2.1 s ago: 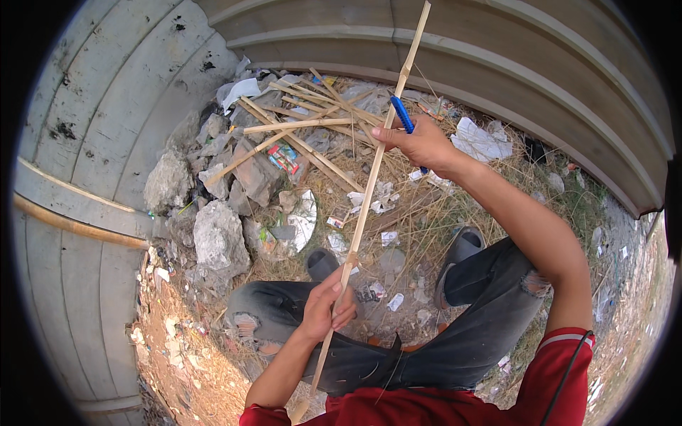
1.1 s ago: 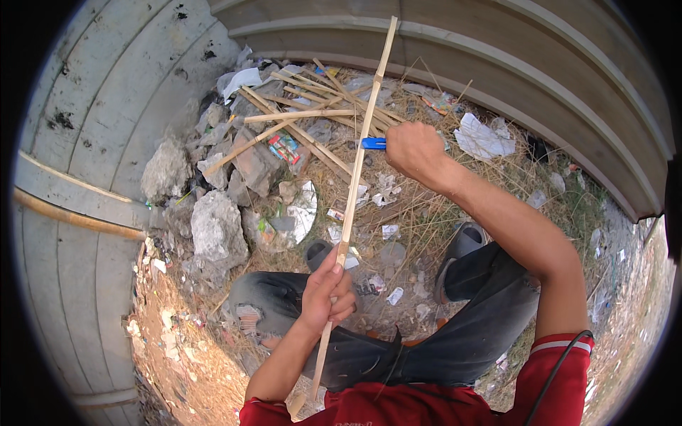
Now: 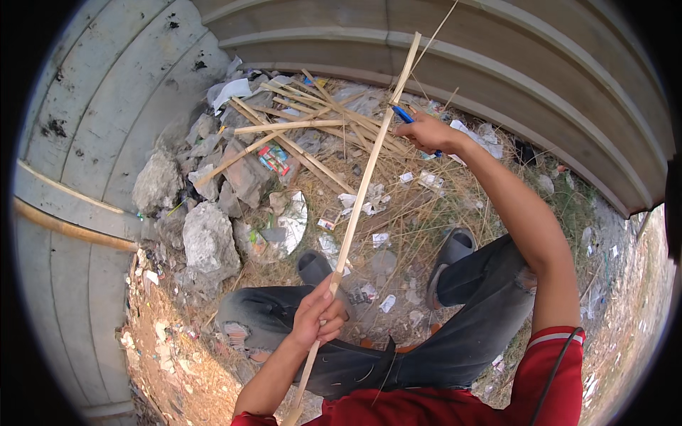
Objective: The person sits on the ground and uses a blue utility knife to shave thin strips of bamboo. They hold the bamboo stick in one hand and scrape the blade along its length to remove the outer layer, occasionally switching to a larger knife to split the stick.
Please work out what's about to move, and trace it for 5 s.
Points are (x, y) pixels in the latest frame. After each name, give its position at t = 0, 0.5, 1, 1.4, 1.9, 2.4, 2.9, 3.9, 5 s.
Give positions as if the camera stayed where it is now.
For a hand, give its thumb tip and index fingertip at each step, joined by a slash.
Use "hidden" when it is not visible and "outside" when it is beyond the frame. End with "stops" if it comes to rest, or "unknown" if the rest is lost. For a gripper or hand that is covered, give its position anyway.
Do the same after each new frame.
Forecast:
long thin bamboo strip: (359, 200) (383, 211) (386, 219) (335, 209) (342, 204) (333, 218) (335, 222) (364, 216) (348, 197)
blue utility knife: (409, 121) (418, 122) (436, 116) (429, 118) (359, 177) (351, 222) (358, 194) (408, 129) (367, 172)
left hand: (328, 293)/(339, 270) (343, 297)/(351, 274) (346, 298)/(355, 276) (331, 281)/(329, 260) (333, 283)/(337, 258) (337, 279)/(332, 255) (334, 283)/(332, 261) (344, 294)/(346, 270) (331, 286)/(338, 260)
right hand: (400, 133)/(414, 140) (413, 136)/(409, 124) (417, 132)/(420, 128) (411, 127)/(427, 111) (333, 197)/(342, 200) (366, 221)/(375, 219) (373, 201)/(379, 203) (421, 131)/(426, 132) (341, 199)/(361, 199)

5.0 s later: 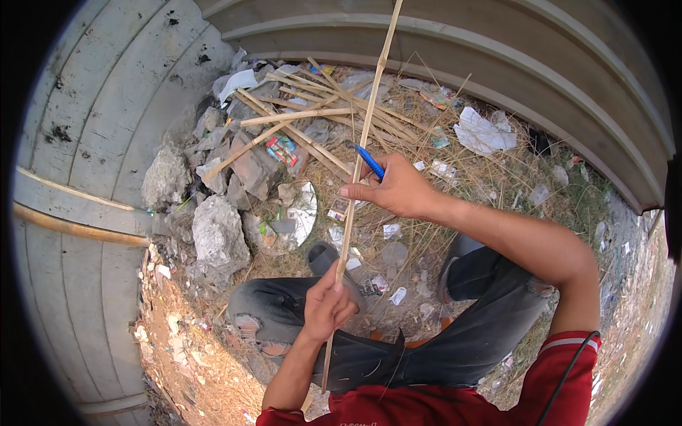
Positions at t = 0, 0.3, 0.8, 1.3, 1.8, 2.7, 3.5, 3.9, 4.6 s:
long thin bamboo strip: (354, 192) (350, 191) (344, 191) (339, 201) (367, 204) (386, 208) (338, 198) (317, 211) (334, 203)
blue utility knife: (373, 165) (369, 173) (362, 208) (359, 203) (402, 118) (418, 110) (406, 156) (345, 256) (383, 165)
left hand: (337, 284)/(344, 256) (333, 283)/(348, 258) (338, 278)/(344, 253) (340, 274)/(339, 250) (354, 284)/(354, 258) (356, 294)/(361, 270) (338, 277)/(345, 256) (329, 266)/(330, 245) (343, 272)/(339, 248)
right hand: (346, 194)/(367, 194) (341, 206)/(362, 203) (351, 224)/(369, 225) (377, 198)/(383, 197) (419, 118)/(424, 120) (410, 112)/(408, 103) (407, 173)/(426, 170) (364, 254)/(372, 250) (392, 173)/(406, 172)

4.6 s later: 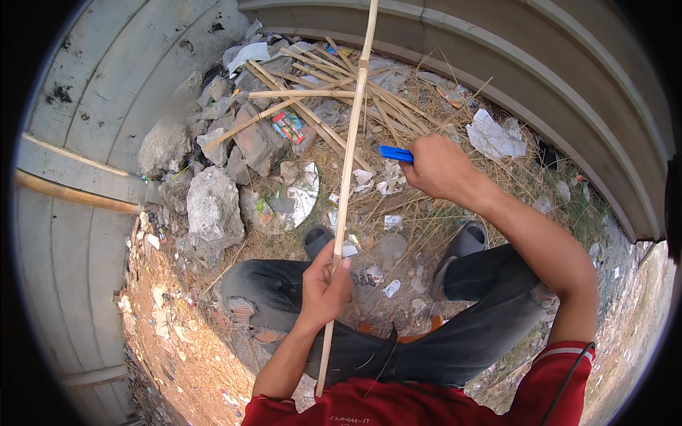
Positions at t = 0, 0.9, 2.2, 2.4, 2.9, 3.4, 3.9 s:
long thin bamboo strip: (345, 187) (374, 206) (367, 210) (389, 211) (407, 199) (416, 200) (383, 197)
blue utility knife: (400, 154) (431, 106) (390, 154) (432, 120) (500, 87) (472, 81) (405, 143)
left hand: (348, 262)/(345, 236) (361, 275)/(365, 248) (353, 277)/(368, 261) (361, 282)/(372, 263) (365, 292)/(373, 268) (369, 296)/(378, 276) (384, 233)/(382, 203)
right hand: (409, 164)/(421, 165) (445, 112)/(450, 113) (408, 164)/(412, 163) (447, 123)/(451, 122) (485, 71)/(478, 88) (447, 82)/(455, 100) (375, 161)/(401, 175)

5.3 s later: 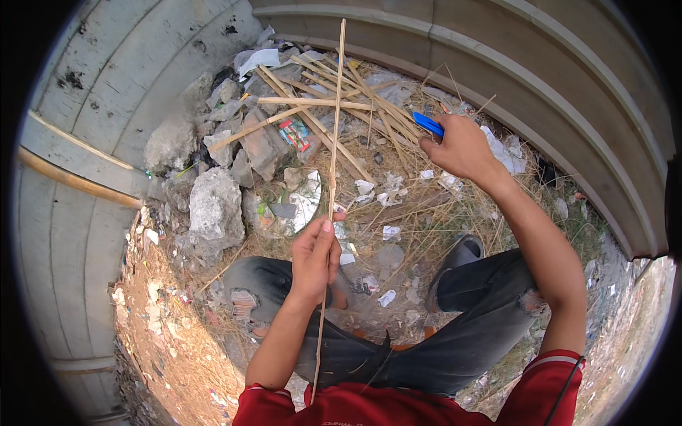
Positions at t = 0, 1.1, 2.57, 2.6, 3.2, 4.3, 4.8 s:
long thin bamboo strip: (331, 202) (350, 207) (336, 228) (334, 227) (348, 236) (331, 222) (351, 227)
blue utility knife: (432, 126) (382, 112) (362, 166) (356, 180) (383, 131) (353, 218) (457, 100)
left hand: (327, 224)/(342, 214) (350, 240)/(354, 229) (344, 238)/(338, 219) (341, 236)/(336, 218) (351, 249)/(342, 229) (328, 231)/(340, 218) (352, 252)/(353, 228)
right hand: (430, 141)/(442, 142) (356, 131)/(363, 143) (381, 172)/(385, 171) (377, 181)/(380, 181) (399, 132)/(401, 135) (374, 220)/(379, 217) (453, 113)/(465, 118)

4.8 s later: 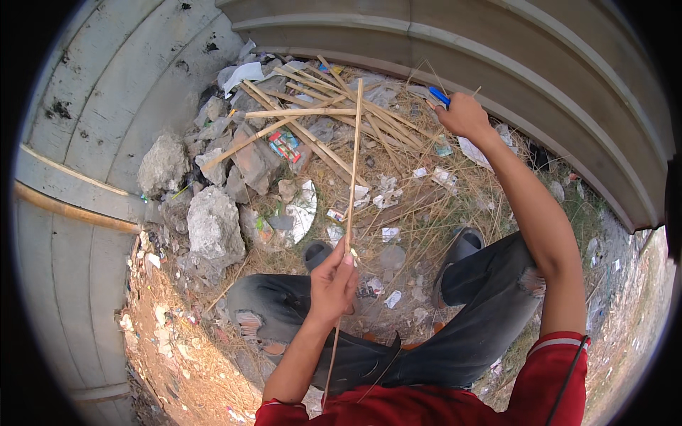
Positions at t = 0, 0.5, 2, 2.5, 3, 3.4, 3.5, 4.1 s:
long thin bamboo strip: (348, 234) (332, 225) (337, 228) (335, 235) (353, 247) (358, 236) (355, 233) (358, 228)
blue utility knife: (442, 97) (358, 210) (360, 233) (356, 221) (390, 122) (461, 94) (439, 99) (393, 144)
left hand: (352, 259)/(351, 235) (342, 248)/(329, 226) (339, 251)/(341, 228) (338, 256)/(338, 234) (353, 267)/(355, 244) (353, 274)/(356, 250) (354, 269)/(354, 242) (361, 265)/(350, 236)
right hand: (439, 110)/(452, 113) (353, 223)/(375, 211) (355, 245)/(384, 239) (350, 232)/(375, 226) (378, 132)/(405, 139) (446, 93)/(461, 112) (417, 103)/(428, 124) (373, 159)/(387, 159)

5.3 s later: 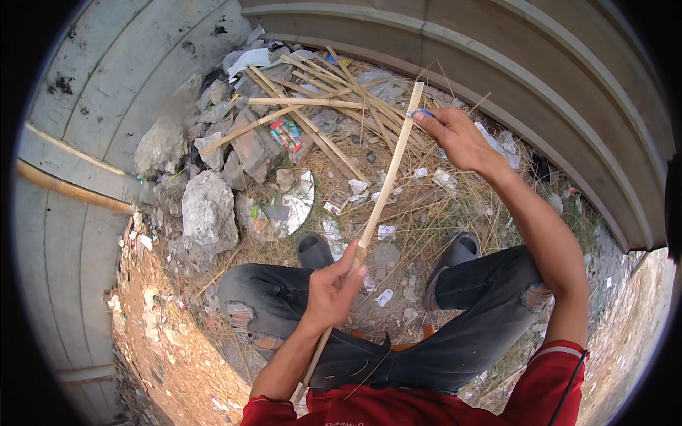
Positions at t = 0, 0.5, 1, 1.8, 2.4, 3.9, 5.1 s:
long thin bamboo strip: (368, 232) (350, 223) (346, 224) (346, 221) (344, 224) stops
blue utility knife: (425, 114) (373, 202) (364, 220) (386, 180) (370, 190) (369, 219) (367, 225)
left hand: (362, 273)/(355, 244) (351, 260)/(343, 231) stops
right hand: (414, 118)/(433, 140) (362, 210)/(377, 211) (349, 229)/(371, 240) (375, 181)/(387, 186) (357, 194)/(376, 204) (347, 230)/(381, 237) (349, 240)/(374, 234)

